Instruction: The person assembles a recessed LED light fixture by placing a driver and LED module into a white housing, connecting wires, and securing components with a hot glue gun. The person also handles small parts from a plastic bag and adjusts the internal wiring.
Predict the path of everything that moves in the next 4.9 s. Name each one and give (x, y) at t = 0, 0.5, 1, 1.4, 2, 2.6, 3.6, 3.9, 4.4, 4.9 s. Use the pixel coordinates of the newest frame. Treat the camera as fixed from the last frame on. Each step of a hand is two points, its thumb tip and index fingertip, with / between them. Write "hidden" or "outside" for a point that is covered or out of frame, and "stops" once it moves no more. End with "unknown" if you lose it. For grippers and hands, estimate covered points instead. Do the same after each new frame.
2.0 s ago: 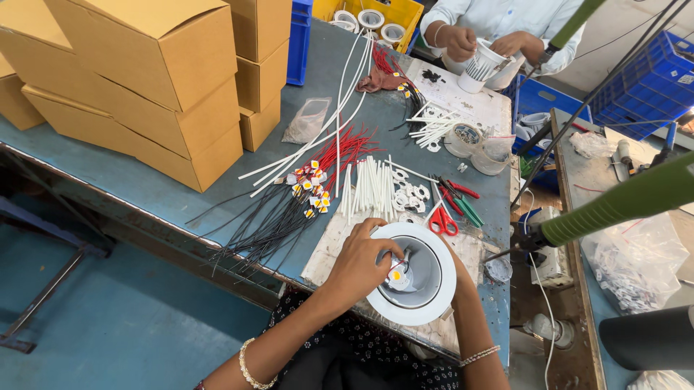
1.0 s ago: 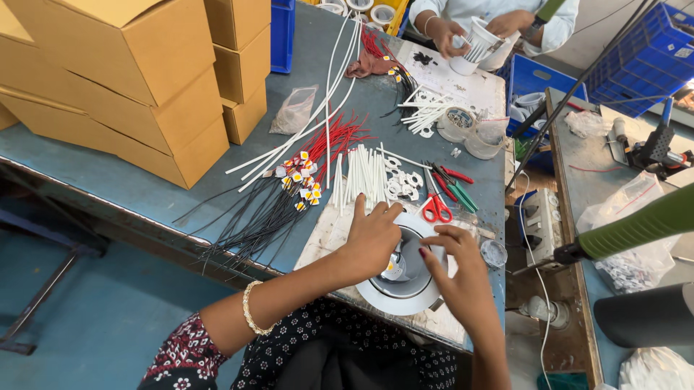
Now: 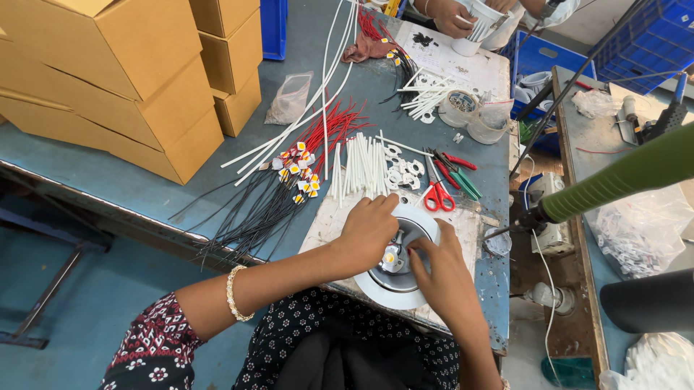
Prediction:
left hand: (381, 240)/(384, 235) (382, 242)/(387, 234) (392, 247)/(395, 238) (390, 236)/(396, 229) (388, 240)/(396, 233) (380, 246)/(383, 240) (372, 204)/(383, 197) (393, 225)/(406, 226) (393, 225)/(404, 229) (378, 227)/(388, 225)
right hand: (411, 255)/(410, 244) (409, 256)/(404, 248) (407, 259)/(407, 248) (407, 260)/(403, 251) (407, 259)/(401, 248) (407, 259)/(398, 244) (409, 265)/(402, 251) (409, 266)/(402, 252) (410, 267)/(403, 253) (487, 327)/(493, 288)

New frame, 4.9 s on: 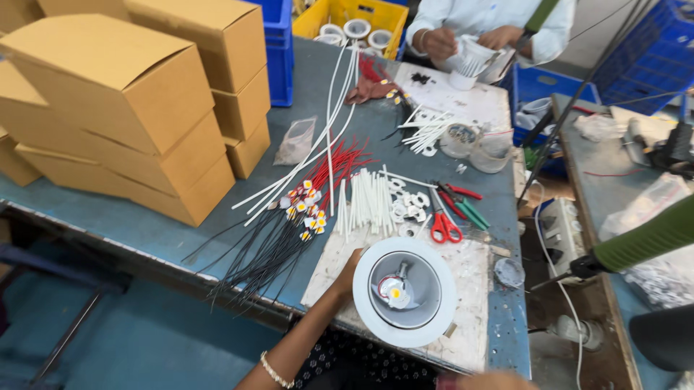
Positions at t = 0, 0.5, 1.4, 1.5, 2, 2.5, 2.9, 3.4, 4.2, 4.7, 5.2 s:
white round light housing: (404, 291) (396, 293) (389, 278) stops
small clear plastic bag of screws: (295, 143) (295, 143) (295, 143) (295, 143) (295, 143) (295, 143) (295, 143) (295, 143) (295, 143) (269, 136) (370, 104)
left hand: (384, 261)/(393, 258) (384, 264)/(394, 261) (373, 259)/(377, 258) (376, 255)/(381, 256) (394, 211)/(394, 201) (395, 206)/(394, 202) (399, 203)/(395, 201) (402, 197)/(397, 197) (398, 195)/(398, 194) (386, 169)/(384, 169) (337, 144)/(361, 132)
right hand: (481, 368)/(480, 328) (555, 330)/(537, 305) (377, 214)/(396, 194) (384, 213)/(400, 194) (430, 198)/(431, 193) (425, 196)/(424, 192) (425, 198)/(425, 195) (424, 197)/(424, 193) (333, 129)/(329, 121) (279, 128)/(280, 127) (373, 69)/(373, 79)

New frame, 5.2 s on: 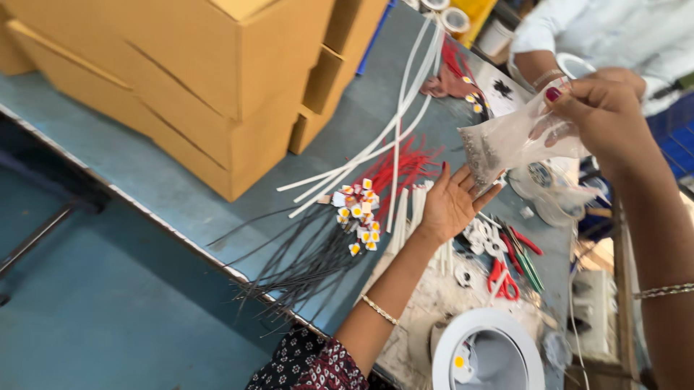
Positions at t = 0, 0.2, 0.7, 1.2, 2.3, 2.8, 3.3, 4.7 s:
small clear plastic bag of screws: (515, 136) (546, 162) (565, 178) (565, 179) (559, 192) (558, 200) (561, 201) (510, 260)
left hand: (446, 164)/(479, 160) (485, 178)/(511, 169) (509, 213)/(522, 182) (507, 216)/(522, 185) (500, 192)/(510, 195) (499, 194)/(508, 205) (497, 195)/(507, 204) (508, 227)/(517, 236)
right hand: (554, 102)/(544, 113) (599, 125)/(589, 139) (624, 145)/(612, 157) (628, 147)/(616, 160) (606, 165)/(600, 174) (596, 174)/(594, 185) (607, 173)/(600, 187) (512, 268)/(512, 256)

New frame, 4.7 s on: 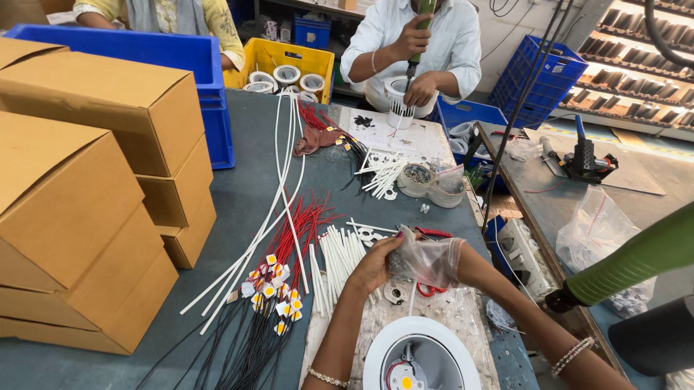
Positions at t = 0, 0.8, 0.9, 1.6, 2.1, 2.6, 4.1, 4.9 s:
small clear plastic bag of screws: (423, 260) (409, 248) (406, 246) (383, 249) (382, 250) (375, 238) (368, 235) (374, 237)
left hand: (399, 237)/(412, 239) (390, 233)/(404, 237) (385, 233)/(400, 234) (371, 225)/(391, 229) (371, 227)/(389, 225) (348, 222)/(366, 219) (340, 219)/(358, 215) (346, 218)/(366, 211)
right hand: (425, 267)/(421, 257) (407, 254)/(399, 245) (403, 252)/(398, 244) (387, 257)/(381, 252) (383, 257)/(377, 254) (379, 229)/(370, 226) (404, 230)/(392, 219) (418, 240)/(410, 232)

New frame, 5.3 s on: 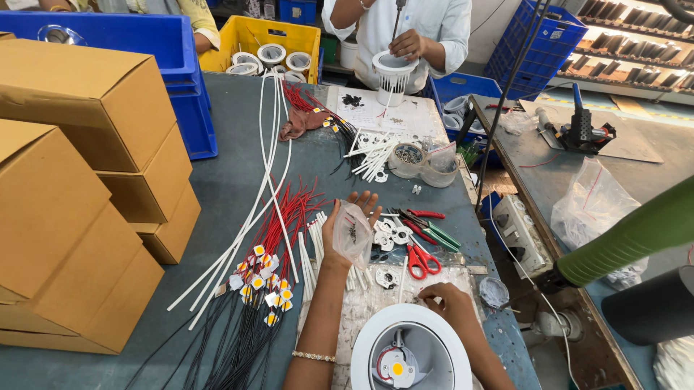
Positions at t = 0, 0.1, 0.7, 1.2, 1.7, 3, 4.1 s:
small clear plastic bag of screws: (351, 232) (353, 235) (361, 234) (359, 224) (359, 209) (341, 223) (345, 206)
left hand: (336, 200)/(355, 195) (336, 201)/(355, 196) (342, 198)/(363, 196) (342, 197)/(363, 195) (327, 205)/(345, 197) (300, 204)/(328, 196) (302, 195)/(333, 173)
right hand: (427, 302)/(423, 294) (426, 306)/(422, 299) (387, 246)/(384, 228) (372, 241)/(371, 220) (379, 199)/(382, 198) (357, 232)/(363, 215) (369, 206)/(367, 195)

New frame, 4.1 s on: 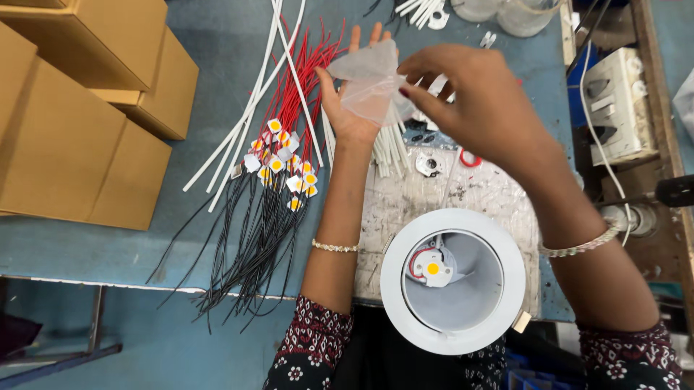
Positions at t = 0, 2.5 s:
small clear plastic bag of screws: (371, 82) (376, 96)
left hand: (312, 63)/(358, 27) (336, 58)/(362, 44)

